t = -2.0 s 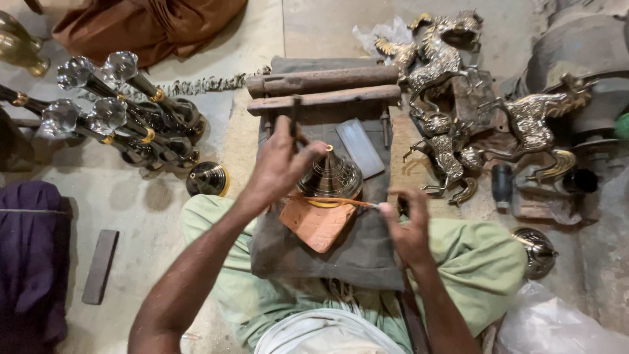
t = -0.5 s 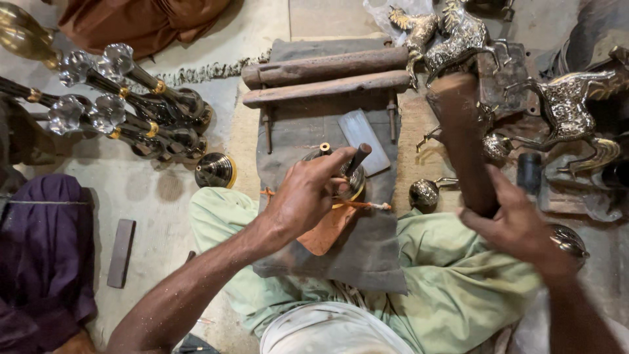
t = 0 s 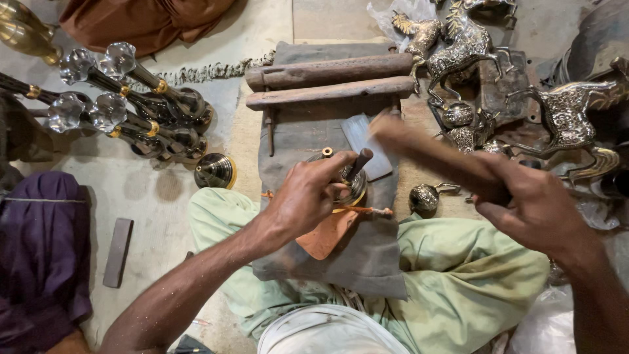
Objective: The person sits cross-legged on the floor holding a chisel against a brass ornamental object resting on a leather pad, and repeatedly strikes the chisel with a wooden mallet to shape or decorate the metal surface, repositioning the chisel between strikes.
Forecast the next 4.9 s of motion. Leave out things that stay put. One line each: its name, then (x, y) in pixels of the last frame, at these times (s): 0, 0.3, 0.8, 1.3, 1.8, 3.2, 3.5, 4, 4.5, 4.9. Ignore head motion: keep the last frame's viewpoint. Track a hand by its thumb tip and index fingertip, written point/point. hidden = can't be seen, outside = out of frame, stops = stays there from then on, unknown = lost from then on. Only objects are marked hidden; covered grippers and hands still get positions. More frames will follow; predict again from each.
dark metal chisel: (358, 165) (358, 168) (362, 171) (367, 173) (368, 176) (381, 178) (385, 180) (382, 181) stops
wooden mallet stick: (444, 160) (453, 155) (452, 166) (461, 173) (473, 171) (478, 174) (498, 173) (499, 190) (469, 200) (475, 205)
left hand: (339, 184)/(357, 156) (346, 189)/(360, 159) (346, 194)/(368, 160) (346, 197)/(369, 163) (344, 196)/(372, 166) (357, 198)/(377, 173) (357, 203)/(382, 172) (354, 202)/(388, 174) (356, 201)/(383, 178) (361, 199)/(383, 178)
right hand: (470, 205)/(471, 158) (479, 211)/(475, 163) (472, 210)/(476, 166) (481, 216)/(489, 178) (482, 211)/(494, 178) (521, 193)/(532, 164) (515, 203)/(516, 173) (510, 219)/(531, 184) (509, 237)/(534, 186) (515, 237)/(544, 194)

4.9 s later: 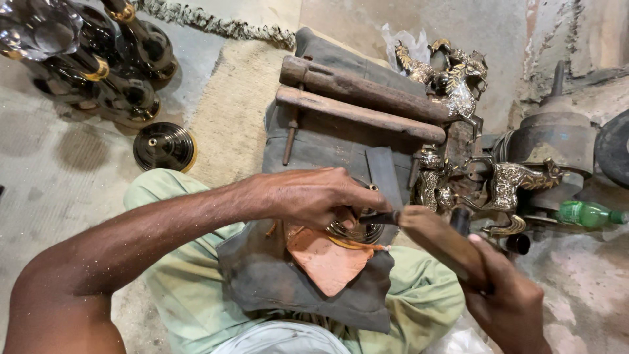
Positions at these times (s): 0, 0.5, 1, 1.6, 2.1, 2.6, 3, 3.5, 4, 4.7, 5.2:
dark metal chisel: (380, 218) (380, 217) (379, 218) (380, 215) (379, 212) (379, 207) (378, 203) (376, 198) (374, 195) (373, 188) (328, 101)
wooden mallet stick: (448, 248) (533, 244) (454, 247) (470, 246) (523, 237) (475, 243) (469, 240) (544, 223) (465, 226) (511, 218) (524, 213)
left hand: (353, 227)/(384, 213) (349, 224)/(385, 214) (350, 225)/(378, 214) (350, 220)/(381, 212) (344, 217)/(387, 204) (347, 215)/(386, 202) (348, 216)/(389, 200) (348, 207)/(385, 195) (348, 207)/(382, 192) (350, 204)/(378, 185) (336, 128)/(343, 115)
right hand: (457, 272)/(485, 243) (463, 268)/(491, 236) (462, 275)/(491, 240) (467, 277)/(498, 232) (470, 282)/(494, 238) (477, 283)/(505, 243) (477, 282)/(502, 242) (487, 274)/(508, 229) (490, 274)/(511, 227) (501, 270)/(538, 211) (508, 271)/(537, 225)

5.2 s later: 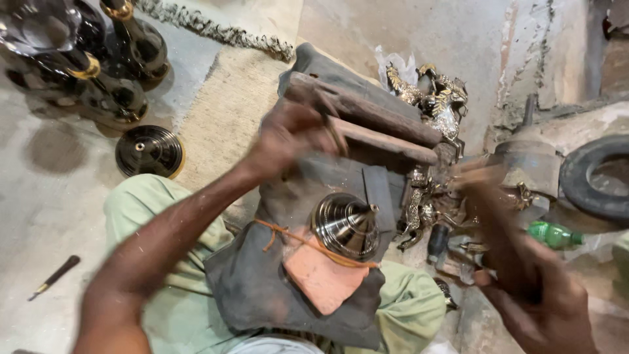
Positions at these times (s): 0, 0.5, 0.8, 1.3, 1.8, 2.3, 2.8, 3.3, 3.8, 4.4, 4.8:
dark metal chisel: (325, 116) (342, 177) (342, 176) (345, 181) (343, 184) (342, 186) (344, 191) (349, 195) (355, 199) (363, 205) (369, 207)
wooden mallet stick: (501, 231) (409, 215) (398, 207) (404, 185) (406, 186) (401, 199) (408, 198) (419, 201) (420, 206) (439, 210) (509, 204)
left hand: (332, 143)/(338, 130) (333, 205)/(342, 166) (325, 192)/(348, 165) (319, 193)/(351, 173) (319, 194)/(347, 174) (320, 197)/(350, 174) (314, 200)/(352, 179) (316, 206)/(356, 184) (321, 207)/(366, 188) (337, 213)/(376, 197) (344, 215)/(385, 200)
right hand: (487, 286)/(513, 243) (392, 260)/(412, 226) (385, 252)/(404, 216) (395, 232)/(410, 196) (405, 238)/(419, 193) (407, 237)/(425, 200) (413, 243)/(429, 206) (420, 237)/(446, 204) (435, 239)/(455, 212) (457, 236)/(474, 219) (465, 236)/(489, 216)

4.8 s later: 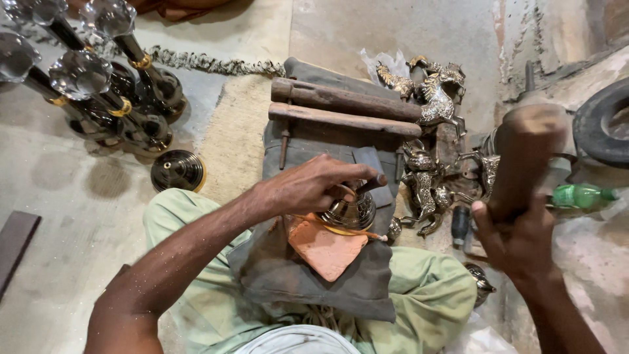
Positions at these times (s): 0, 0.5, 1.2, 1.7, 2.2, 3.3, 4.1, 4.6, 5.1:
dark metal chisel: (370, 186) (375, 187) (384, 190) (381, 189) (380, 191) (380, 185) (381, 178) (380, 177) (308, 100)
wooden mallet stick: (521, 165) (458, 187) (488, 196) (564, 170) (513, 181) (509, 167) (502, 164) (553, 144) (514, 191)
left hand: (349, 198)/(383, 176) (353, 196)/(388, 176) (361, 197)/(393, 179) (344, 193)/(389, 180) (353, 194)/(390, 181) (362, 203)/(395, 173) (361, 200)/(391, 176) (361, 197)/(388, 174) (317, 129)/(314, 93)
right hand: (482, 207)/(502, 182) (498, 209)/(518, 186) (507, 216)/(529, 195) (515, 211)/(544, 189) (521, 203)/(538, 174) (534, 194)/(550, 158) (540, 197)/(555, 156) (536, 190)/(569, 149) (472, 233)/(499, 220)

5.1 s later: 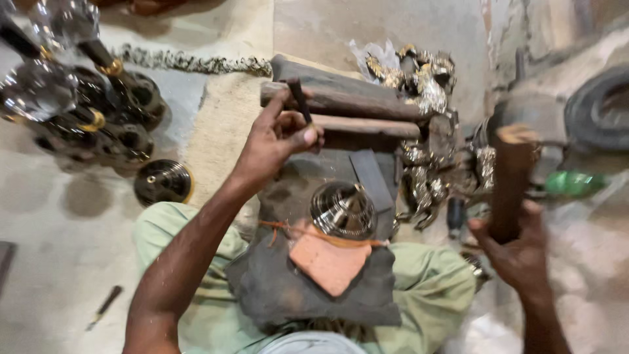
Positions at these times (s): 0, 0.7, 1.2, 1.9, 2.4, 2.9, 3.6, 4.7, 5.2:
dark metal chisel: (301, 102) (343, 181) (337, 177) (356, 192) (358, 194) (365, 216) (364, 198) (292, 214) (349, 183)
wooden mallet stick: (510, 184) (393, 194) (396, 146) (405, 186) (391, 203) (403, 238) (391, 200) (407, 154) (395, 147)
left hand: (312, 133)/(307, 94) (338, 200)/(350, 166) (324, 198)/(342, 163) (331, 207)/(363, 180) (335, 209)/(364, 181) (337, 219)/(375, 206) (337, 203)/(372, 187) (322, 204)/(301, 183) (329, 200)/(356, 167)
right hand: (471, 227)/(496, 212) (388, 236)/(405, 201) (407, 199)/(411, 158) (405, 237)/(417, 206) (403, 244)/(416, 214) (377, 257)/(390, 248) (401, 228)/(415, 208) (428, 163)/(411, 131) (434, 175)/(443, 162)

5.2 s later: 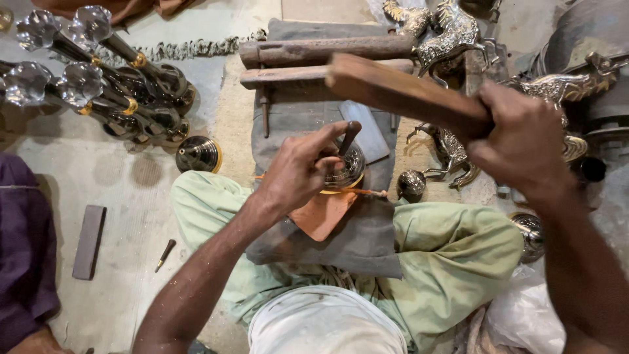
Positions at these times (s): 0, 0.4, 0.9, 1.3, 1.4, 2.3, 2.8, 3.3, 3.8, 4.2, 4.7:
dark metal chisel: (348, 139) (357, 140) (375, 161) (373, 158) (376, 158) (339, 136) (311, 146) (348, 140) (362, 146) (375, 160) (382, 180)
wooden mallet stick: (413, 98) (448, 103) (436, 177) (434, 181) (435, 178) (420, 55) (365, 101) (414, 97) (441, 144) (465, 179) (459, 212)
left hand: (331, 158)/(351, 120) (332, 159)/(363, 126) (347, 171)/(381, 152) (350, 166)/(385, 150) (349, 167)/(382, 148) (335, 157)/(339, 117) (332, 165)/(312, 143) (327, 156)/(347, 120) (340, 163)/(366, 129) (346, 171)/(381, 148) (361, 187)/(398, 175)
right hand: (462, 125)/(474, 109) (457, 163)/(466, 143) (426, 200)/(443, 192) (425, 212)/(449, 199) (426, 211)/(451, 197) (463, 128)/(457, 89) (429, 102)/(419, 73) (466, 140)/(471, 96) (471, 177)/(484, 145) (457, 210)/(484, 193) (447, 233)/(479, 223)

